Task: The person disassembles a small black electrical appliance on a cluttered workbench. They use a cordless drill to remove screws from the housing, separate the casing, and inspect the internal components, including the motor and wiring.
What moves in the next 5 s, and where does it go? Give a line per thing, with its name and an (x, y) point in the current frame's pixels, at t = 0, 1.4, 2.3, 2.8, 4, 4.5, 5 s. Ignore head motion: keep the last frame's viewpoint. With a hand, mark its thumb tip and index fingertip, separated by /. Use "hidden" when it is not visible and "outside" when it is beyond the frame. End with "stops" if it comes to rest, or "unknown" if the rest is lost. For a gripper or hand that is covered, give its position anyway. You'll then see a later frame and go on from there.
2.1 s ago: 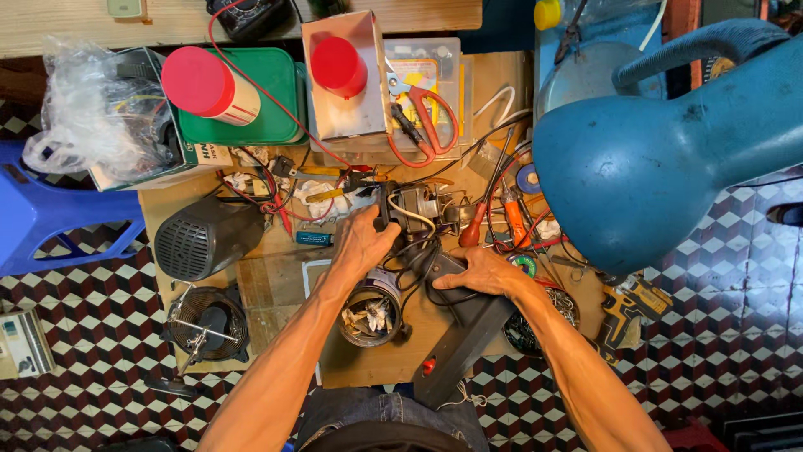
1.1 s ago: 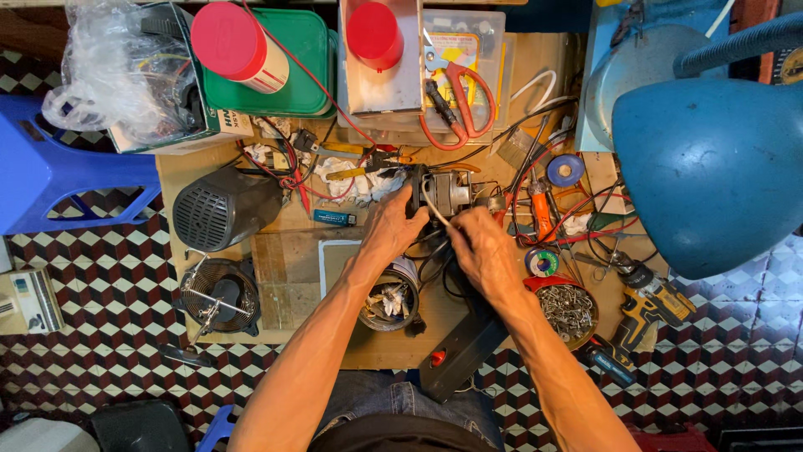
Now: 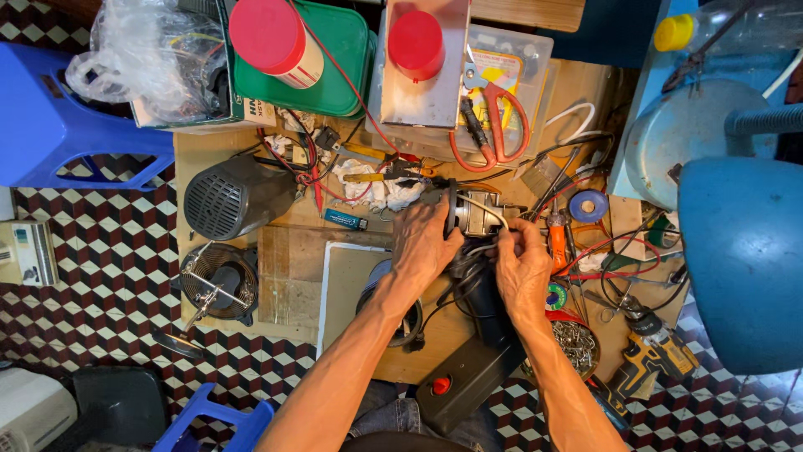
black fan body with exposed motor: (484, 282) (473, 285) (458, 282) (457, 285) (471, 275) (515, 315) (560, 373)
left hand: (461, 231)/(447, 187) (452, 225)/(445, 188) (419, 227)/(414, 191) (418, 229)/(424, 191) (426, 239)/(442, 190) (460, 272)/(486, 218) (505, 348)/(546, 286)
right hand: (504, 230)/(505, 225) (476, 304)/(480, 296) (482, 266)/(489, 250) (458, 245)/(469, 221) (456, 296)/(489, 273) (485, 339)/(518, 306) (531, 396)/(519, 371)

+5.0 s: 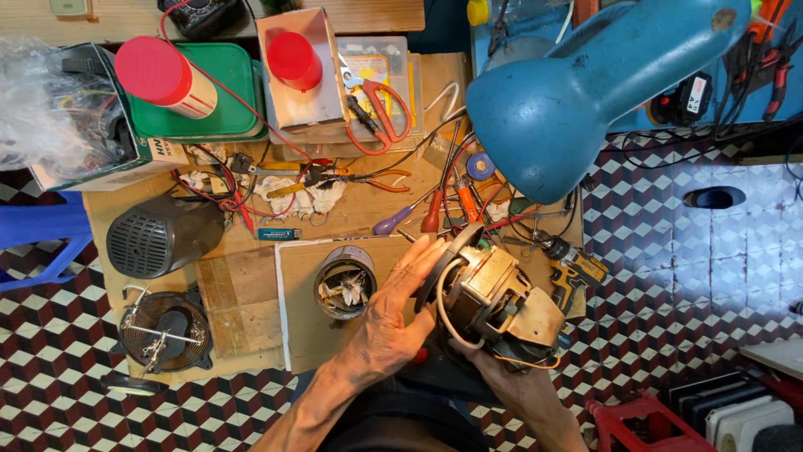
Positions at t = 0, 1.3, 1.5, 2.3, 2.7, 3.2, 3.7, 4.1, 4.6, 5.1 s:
black fan body with exposed motor: (483, 320) (392, 321) (368, 308) (460, 311) (475, 311) (470, 312) stops
left hand: (427, 309)/(441, 245) (356, 308)/(339, 231) (306, 285)/(302, 215) (395, 247)/(405, 231) (430, 252)/(429, 223) (426, 255)/(418, 228) (420, 258)/(416, 232) (423, 265)/(417, 234) (427, 259)/(422, 236) (399, 254)/(406, 241)
right hand: (476, 355)/(457, 334) (399, 341)/(433, 290) (384, 328)/(392, 281) (439, 339)/(492, 300) (456, 331)/(507, 294) (453, 330)/(499, 296) (448, 333)/(490, 298) (452, 333)/(494, 296) (456, 339)/(498, 306) (458, 340)/(500, 297)

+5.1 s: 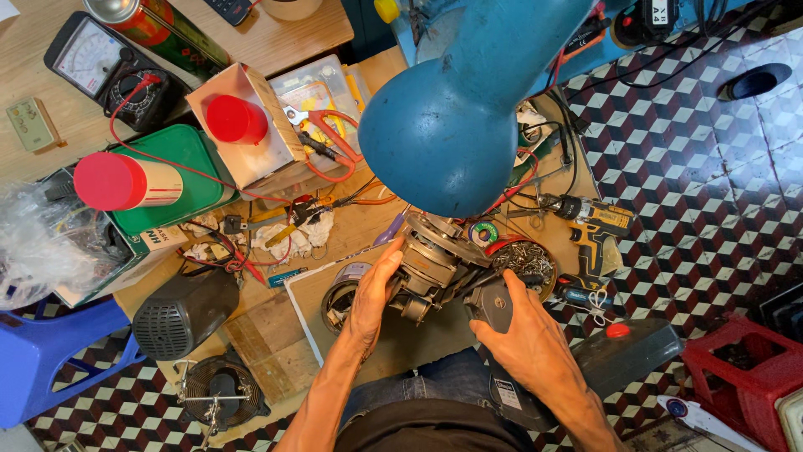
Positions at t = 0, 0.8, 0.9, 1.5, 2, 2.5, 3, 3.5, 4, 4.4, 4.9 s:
black fan body with exposed motor: (482, 296) (475, 282) (470, 279) (364, 267) (423, 214) (412, 224) (384, 255) (387, 289) (372, 265) (323, 295) (348, 274)
open tin can of scraps: (344, 300) (344, 300) (344, 300) (341, 280) (339, 267) (241, 343) (203, 375) stops
left hand: (391, 257)/(401, 239) (365, 256)/(386, 226) (352, 254)/(380, 225) (235, 281)/(260, 244) (385, 284)/(323, 244) (327, 301)/(254, 303) (316, 348)/(267, 343) (381, 285)/(417, 267) (347, 247)/(368, 238) (265, 283)/(299, 274) (333, 267)/(344, 268)
right hand: (476, 325)/(511, 267) (469, 318)/(506, 249) (464, 316)/(499, 250) (372, 292)/(365, 228) (408, 240)/(439, 173) (405, 250)/(426, 187) (383, 276)/(380, 226) (367, 290)/(385, 269) (534, 152)/(527, 147) (494, 244)/(492, 259) (464, 221)/(474, 207)

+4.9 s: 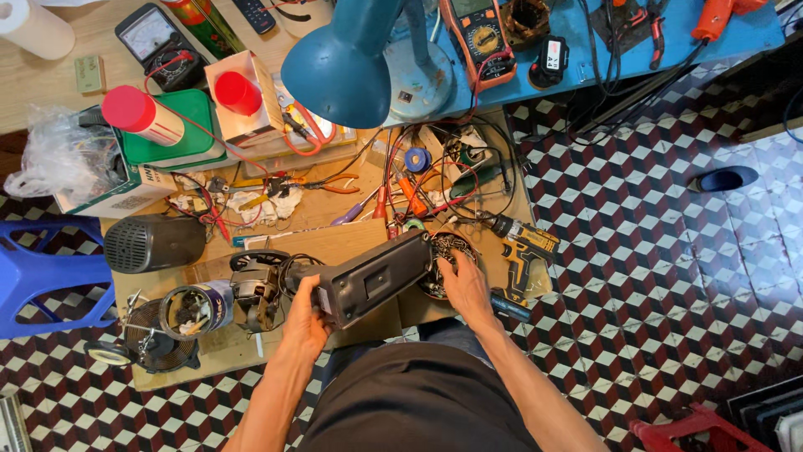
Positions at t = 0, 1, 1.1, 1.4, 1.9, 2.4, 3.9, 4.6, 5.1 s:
black fan body with exposed motor: (329, 286) (322, 279) (316, 280) (309, 279) (329, 269) (337, 264) (348, 262) (348, 261) (342, 269)
yellow and black cordless drill: (524, 246) (524, 246) (505, 242) (498, 248) (570, 334) (439, 330) (447, 325) (483, 347) (537, 333)
left hand: (317, 275)/(327, 281) (285, 262)/(318, 253) (281, 255)/(315, 250) (279, 251)/(310, 247) (300, 243)/(336, 237) (310, 237)/(344, 232) (321, 250)/(357, 246) (406, 259)/(406, 255) (396, 265)/(396, 255)
right hand: (442, 259)/(455, 250) (520, 253)/(526, 260) (499, 252)/(506, 258) (487, 256)/(492, 254) (581, 330)/(581, 314) (477, 324)/(483, 313) (481, 309)/(485, 308) (485, 322)/(487, 315) (499, 313)/(498, 304)

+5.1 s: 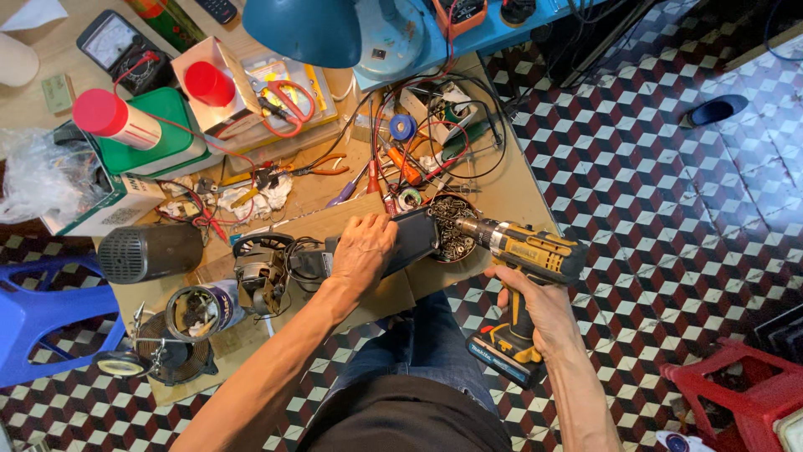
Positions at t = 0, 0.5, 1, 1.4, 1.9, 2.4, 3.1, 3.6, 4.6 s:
black fan body with exposed motor: (336, 257) (330, 266) (330, 271) (333, 275) (333, 278) (332, 281) (334, 290) (344, 295) (354, 292)
yellow and black cordless drill: (527, 260) (517, 262) (515, 256) (518, 252) (514, 244) (526, 242) (513, 253) (517, 259) (533, 313)
left hand: (390, 245)/(388, 235) (388, 255)/(381, 245) (388, 257)/(381, 251) (391, 260)/(385, 253) (394, 268)/(389, 258) (395, 275)/(392, 262) (406, 241)/(417, 231) (425, 244)/(421, 242) (440, 218)/(434, 216)
right hand: (497, 270)/(495, 263) (489, 272)/(488, 263) (490, 268)/(487, 265) (493, 268)/(488, 270) (492, 261)/(490, 253) (503, 258)/(501, 264) (490, 267)/(490, 274) (493, 269)/(491, 272) (506, 322)/(498, 327)

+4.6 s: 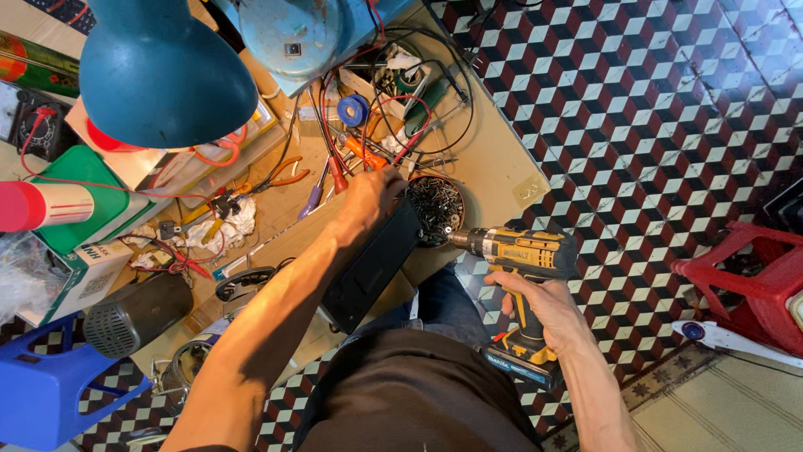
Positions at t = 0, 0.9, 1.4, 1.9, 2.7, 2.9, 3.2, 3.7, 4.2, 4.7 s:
black fan body with exposed motor: (341, 276) (349, 270) (336, 256) (336, 244) stops
yellow and black cordless drill: (524, 261) (548, 269) (510, 284) (504, 270) (505, 273) stops
left hand: (409, 179)/(403, 177) (274, 175)/(284, 184) (350, 280)/(323, 248) (347, 257)/(329, 234) stops
right hand: (498, 277)/(492, 282) (521, 281)/(520, 263) (484, 316)/(476, 306) (472, 302)/(463, 289) stops

